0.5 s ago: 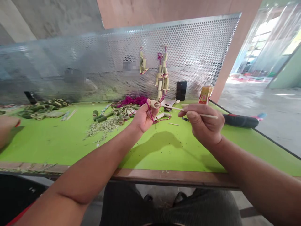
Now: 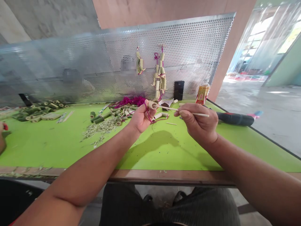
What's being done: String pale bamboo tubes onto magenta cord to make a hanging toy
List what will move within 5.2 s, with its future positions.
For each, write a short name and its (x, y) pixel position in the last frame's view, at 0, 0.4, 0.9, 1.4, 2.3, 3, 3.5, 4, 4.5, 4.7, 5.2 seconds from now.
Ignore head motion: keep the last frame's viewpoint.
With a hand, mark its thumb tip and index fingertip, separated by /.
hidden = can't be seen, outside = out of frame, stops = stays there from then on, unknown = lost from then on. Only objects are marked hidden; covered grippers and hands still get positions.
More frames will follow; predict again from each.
pale bamboo tube: (152, 105) (153, 107) (152, 107) (167, 116) (169, 114) (169, 118) (166, 117) (164, 129) (166, 132) stops
long thin wooden stick: (182, 111) (186, 108) (217, 102) (175, 112) (177, 112) (177, 115) (175, 114) (180, 115) (185, 114) (182, 117) (179, 118)
length of magenta cord: (149, 115) (149, 115) (148, 116) (130, 127) (127, 126) (126, 126) (128, 127) (130, 127) stops
left hand: (147, 100)/(150, 103) (149, 100)/(151, 103) (148, 99)/(150, 104) (166, 113)/(165, 119) (169, 123)/(166, 117) (170, 126)/(168, 123) (166, 119)/(165, 120) (164, 135)/(169, 128) (167, 139)/(168, 135) stops
right hand: (180, 111)/(178, 113) (185, 105)/(181, 111) (221, 88)/(210, 102) (162, 118)/(166, 117) (165, 121)/(170, 114) (165, 125)/(168, 115) (164, 122)/(166, 113) (177, 101)/(176, 110) (187, 106)/(183, 116) (178, 116)/(176, 123) (173, 116)/(173, 125)

